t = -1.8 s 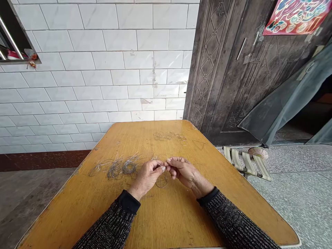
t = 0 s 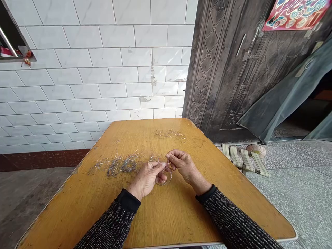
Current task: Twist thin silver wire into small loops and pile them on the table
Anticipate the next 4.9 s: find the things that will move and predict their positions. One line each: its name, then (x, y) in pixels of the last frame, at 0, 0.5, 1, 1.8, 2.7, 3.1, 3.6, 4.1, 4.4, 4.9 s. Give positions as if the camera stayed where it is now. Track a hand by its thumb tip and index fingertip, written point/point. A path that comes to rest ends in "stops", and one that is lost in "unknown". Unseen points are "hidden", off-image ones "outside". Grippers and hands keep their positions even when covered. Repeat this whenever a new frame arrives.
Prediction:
thin silver wire loop: (164, 174) (164, 173) (161, 162) (160, 163) (161, 164) (161, 165) (164, 173) (162, 171) (162, 169) (161, 163)
left hand: (167, 163)/(169, 168) (164, 162)/(165, 164) (157, 157)/(156, 159) (155, 156)/(154, 157) (157, 160)/(156, 156) (158, 160)/(157, 154) (166, 167)/(167, 162) (163, 164)/(165, 164) (161, 161)/(160, 161) (154, 154)/(155, 155)
right hand: (166, 154)/(170, 161) (166, 154)/(171, 161) (163, 160)/(166, 164) (162, 162)/(165, 166) (161, 166)/(164, 168) (161, 166)/(164, 169) (165, 160)/(166, 161) (166, 158)/(168, 161) (166, 157)/(169, 163) (162, 162)/(167, 168)

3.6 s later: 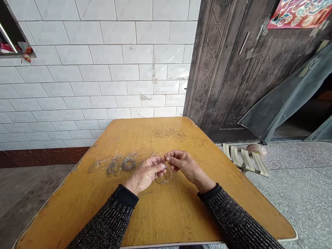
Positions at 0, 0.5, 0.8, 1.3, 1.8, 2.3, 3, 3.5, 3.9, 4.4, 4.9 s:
thin silver wire loop: (164, 172) (163, 169) (162, 167) (161, 162) (169, 155) (158, 136) (155, 134) hidden hidden hidden hidden
thin silver wire loop: (161, 178) (161, 178) (161, 178) (161, 178) (161, 178) (161, 178) (161, 178) (161, 178) (161, 178) (163, 175) (174, 179)
left hand: (166, 166)/(167, 161) (163, 162)/(165, 163) (161, 160)/(160, 160) (154, 153)/(155, 153) (163, 168)/(170, 168) (169, 186)/(173, 187) (168, 188)/(171, 190) (178, 210)/(175, 215) (150, 161)/(155, 160) (152, 166)/(158, 164) (151, 167)/(156, 166)
right hand: (166, 158)/(166, 160) (167, 156)/(169, 159) (167, 155)/(170, 162) (162, 161)/(167, 167) (168, 151)/(172, 157) (158, 135)/(158, 137) (158, 132)/(159, 135) (166, 159)/(165, 161) (164, 168)/(162, 170) (169, 171)/(167, 174) (178, 174)/(177, 176)

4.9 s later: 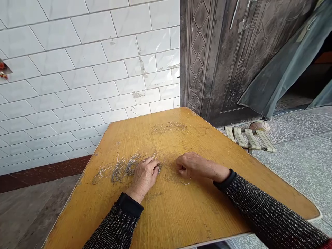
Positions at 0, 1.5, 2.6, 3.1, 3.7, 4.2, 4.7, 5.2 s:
thin silver wire loop: (182, 176) (166, 163) (170, 162) (168, 157) (163, 158) (164, 155) (163, 154) (164, 158)
left hand: (156, 167)/(161, 165) (162, 162)/(162, 163) (172, 166)/(171, 162) (166, 161)/(168, 164) (157, 157)/(158, 157) (160, 159)/(160, 156) (161, 159)/(160, 158) (163, 161)/(162, 159)
right hand: (185, 169)/(185, 173) (169, 158)/(170, 158) (169, 152)/(171, 155) (169, 153)/(172, 156) (165, 159)/(170, 159) (166, 161)/(171, 162) (166, 156)/(169, 160) (166, 157)/(168, 162)

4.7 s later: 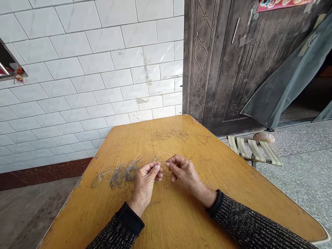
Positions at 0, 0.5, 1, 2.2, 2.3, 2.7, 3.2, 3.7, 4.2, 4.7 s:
thin silver wire loop: (163, 160) (164, 165) (162, 169) (165, 171) (166, 173) (166, 179) (168, 190) (171, 206) (172, 204) (172, 201)
left hand: (160, 165)/(160, 165) (162, 168)/(161, 166) (161, 166)/(160, 168) (160, 169)/(158, 172) (162, 171)/(160, 173) (166, 174)/(167, 178) (171, 184)/(173, 190) (175, 199)/(172, 204) (176, 194)/(170, 198) (175, 194)/(171, 199)
right hand: (166, 163)/(168, 167) (166, 164)/(168, 169) (165, 169)/(166, 174) (170, 171)/(163, 166) (170, 173)/(165, 170) (173, 159)/(171, 158) (177, 166)/(165, 166) (172, 179)/(171, 187) (168, 186)/(167, 184) unknown

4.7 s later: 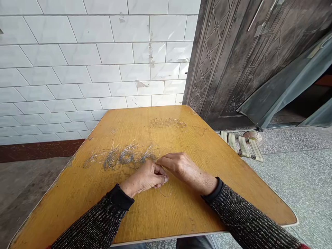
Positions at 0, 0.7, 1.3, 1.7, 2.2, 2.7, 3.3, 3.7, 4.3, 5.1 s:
thin silver wire loop: (165, 185) (158, 155) (157, 150) (156, 151) (161, 159) (159, 154) (157, 157) (157, 158) (156, 157) (159, 154)
left hand: (168, 179)/(164, 183) (161, 158)/(162, 160) (160, 156)/(161, 156) (160, 155)/(161, 160) (163, 157)/(157, 157) (154, 149)/(155, 156) (150, 153)/(154, 154) (149, 156)/(153, 158) (150, 156)/(153, 156) (154, 151)/(155, 154)

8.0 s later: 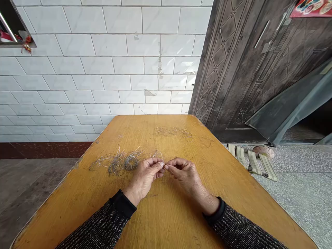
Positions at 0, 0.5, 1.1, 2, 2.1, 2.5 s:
thin silver wire loop: (162, 160) (162, 161) (161, 165) (159, 166) stops
left hand: (165, 164)/(164, 164) (164, 162)/(163, 164) (161, 162)/(160, 166) stops
right hand: (165, 165)/(167, 168) (162, 168)/(165, 166) (162, 170)/(166, 180) (159, 175)/(165, 181) (159, 176)/(167, 183) (159, 176)/(167, 184)

